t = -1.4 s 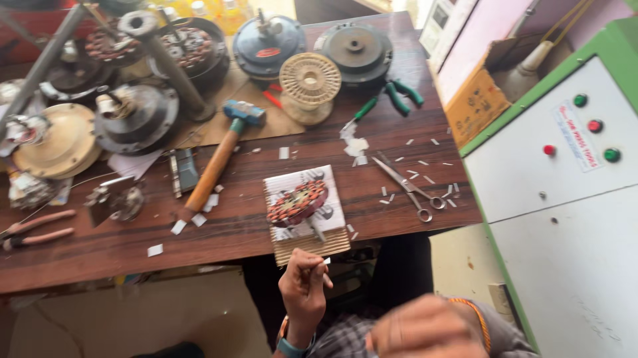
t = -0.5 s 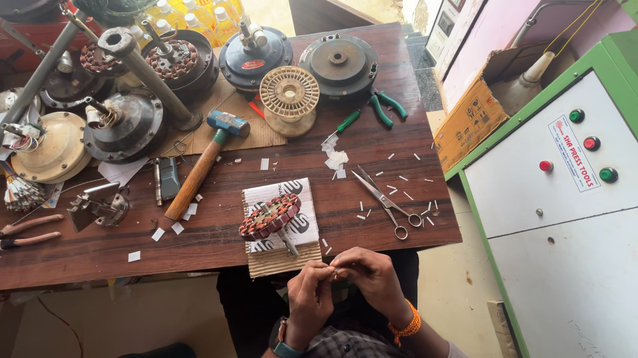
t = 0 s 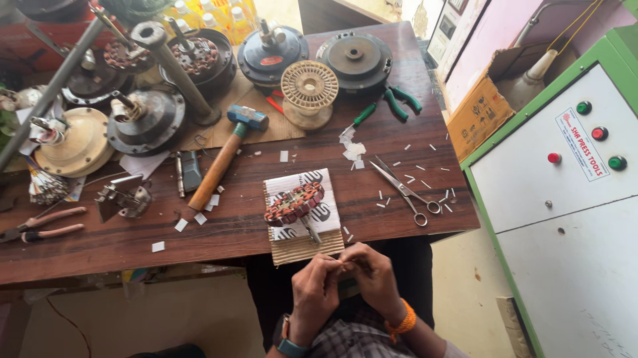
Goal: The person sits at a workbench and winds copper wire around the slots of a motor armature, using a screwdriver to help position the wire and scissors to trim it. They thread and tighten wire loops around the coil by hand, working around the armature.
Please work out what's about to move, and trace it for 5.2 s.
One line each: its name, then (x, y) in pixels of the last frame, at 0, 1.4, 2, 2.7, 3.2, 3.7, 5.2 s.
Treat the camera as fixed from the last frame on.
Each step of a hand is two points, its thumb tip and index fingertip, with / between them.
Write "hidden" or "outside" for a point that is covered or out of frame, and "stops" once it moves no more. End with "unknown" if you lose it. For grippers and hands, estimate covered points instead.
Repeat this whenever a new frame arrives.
copper-wound motor armature with shaft: (295, 204) (295, 204) (298, 201) (292, 196) (300, 190) (300, 197) (306, 194)
small white insulation paper piece: (344, 264) hidden (336, 221) hidden hidden (314, 215) (316, 192)
left hand: (340, 264)/(336, 264) (337, 292)/(331, 288) (302, 209)/(282, 174) (303, 208)/(278, 166) (305, 199)/(296, 174) (305, 204)/(301, 180) (315, 199)/(313, 180)
right hand: (342, 260)/(342, 256) (347, 286)/(346, 285) (341, 219)/(343, 216) (316, 206)/(319, 208) (312, 205)/(318, 205) (314, 214)/(320, 212) (323, 191)/(320, 185)

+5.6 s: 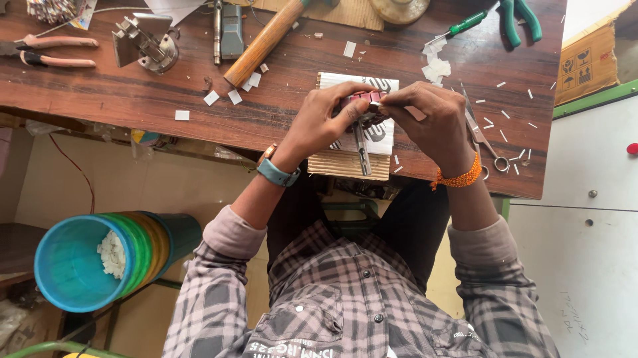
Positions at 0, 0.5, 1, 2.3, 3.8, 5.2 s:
copper-wound motor armature with shaft: (363, 103) (373, 108) (373, 107) (356, 120) (351, 139) (367, 90)
small white insulation paper piece: (375, 105) (376, 116) (378, 115) (363, 130) (358, 151) hidden
left hand: (369, 105)/(374, 86) (373, 121)/(376, 96) (369, 118)/(373, 95) (361, 133)/(346, 106) (363, 154)/(344, 128) (356, 111)/(358, 93)
right hand: (380, 107)/(385, 97) (382, 122)/(384, 115) (379, 124)/(379, 112) (363, 135)/(370, 102) (357, 152)/(364, 126) (449, 31)/(446, 28)

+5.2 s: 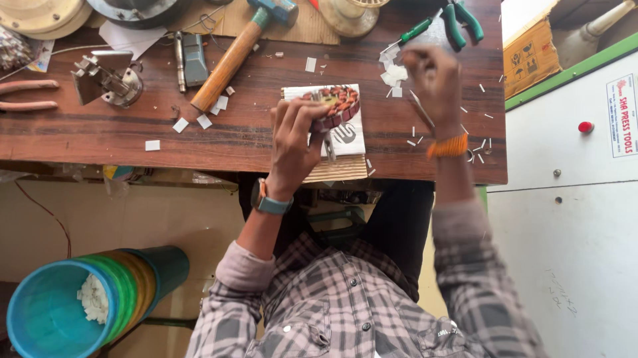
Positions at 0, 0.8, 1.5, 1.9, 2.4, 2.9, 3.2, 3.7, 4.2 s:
green-handled screwdriver: (412, 34) (458, 23) (410, 94) (398, 102) (378, 105) (389, 130) (375, 132) (376, 140) (387, 115)
left hand: (326, 127)/(324, 111) (327, 121)/(327, 100) (337, 129)/(335, 84) (340, 128)/(347, 96) (340, 126)/(346, 97) (336, 139)/(336, 102) (334, 128)/(337, 99) (332, 135)/(327, 102) (327, 125)/(312, 109)
right hand: (399, 47)/(399, 43) outside (392, 99)/(399, 85) (378, 98)/(386, 93) (352, 108)/(361, 98) (373, 130)/(377, 118) (352, 129)/(356, 119) (354, 134)/(357, 125) (365, 113)/(368, 104)

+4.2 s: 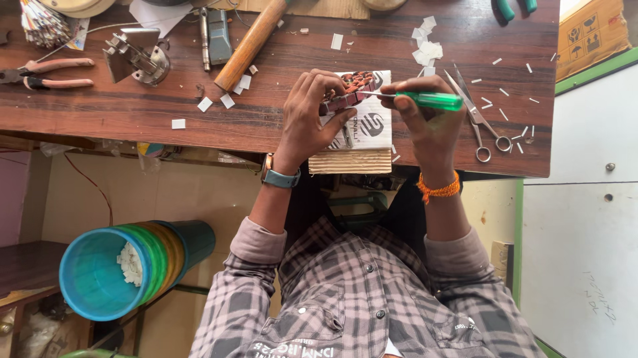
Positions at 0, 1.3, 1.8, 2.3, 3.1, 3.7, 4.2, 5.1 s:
copper-wound motor armature with shaft: (350, 92) (343, 95) (341, 94) (344, 92) (335, 98) (338, 96) (340, 97) (335, 98)
green-handled screwdriver: (421, 99) (409, 72) (413, 107) (395, 121) (416, 89) (411, 76) (403, 71) (417, 104)
left hand: (356, 109)/(340, 91) (354, 119)/(352, 87) (348, 120)/(348, 85) (354, 108)/(348, 83) (347, 112)/(331, 95) (351, 119)/(352, 78) (351, 120)/(354, 81) (344, 123)/(348, 88)
right hand: (397, 97)/(401, 87) (389, 74)/(390, 68) (392, 105)/(396, 97) (378, 115)/(381, 109) (401, 90)/(402, 81) (391, 81)/(392, 69) (378, 77)/(380, 64) (388, 105)/(392, 91)

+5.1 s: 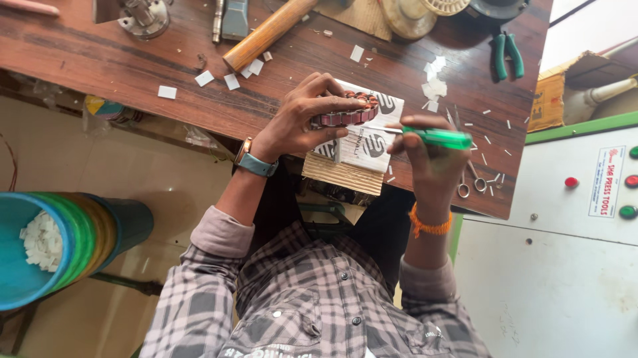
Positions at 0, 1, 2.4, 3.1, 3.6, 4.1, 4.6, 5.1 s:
copper-wound motor armature with shaft: (347, 110) (349, 114) (373, 123) (383, 124) (381, 119) (383, 121) (377, 121) (375, 121)
green-handled screwdriver: (427, 136) (404, 144) (434, 176) (399, 180) (407, 163) (442, 149) (423, 129) (436, 167)
left hand: (349, 136)/(363, 105) (357, 128)/(366, 103) (364, 143)/(381, 113) (382, 141)/(403, 113) (389, 146)/(405, 113) (381, 146)/(399, 112) (381, 146)/(390, 118) (371, 141)/(380, 115)
right hand: (403, 131)/(405, 118) (390, 140)/(391, 131) (425, 174)/(424, 159) (392, 169)/(397, 159) (400, 159)/(403, 147) (436, 146)/(439, 134) (411, 129)/(413, 116) (433, 174)/(431, 163)

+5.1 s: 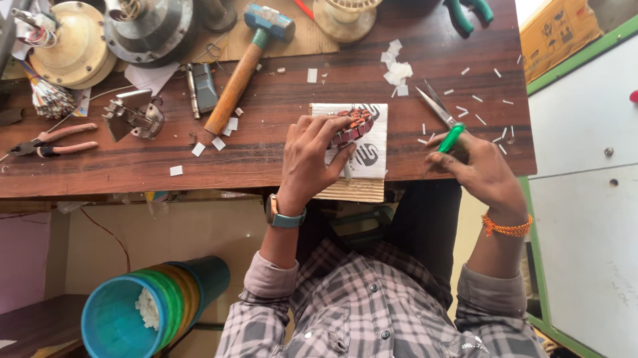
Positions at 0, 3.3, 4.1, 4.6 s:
copper-wound motor armature with shaft: (348, 127) (385, 123) (385, 123) (379, 116)
green-handled screwdriver: (448, 143) (478, 95) stops
corrugated cardboard pad with white printed sheet: (348, 152) (360, 158) (418, 141) (418, 141)
cream plastic spool of white thread: hidden outside (565, 286) (496, 249)
left hand: (352, 147)/(347, 121) (334, 177)/(317, 161) (335, 133)/(327, 108) (372, 101)/(362, 91)
right hand: (436, 154)/(432, 143) outside (606, 296)/(614, 289) (501, 251)/(542, 240)

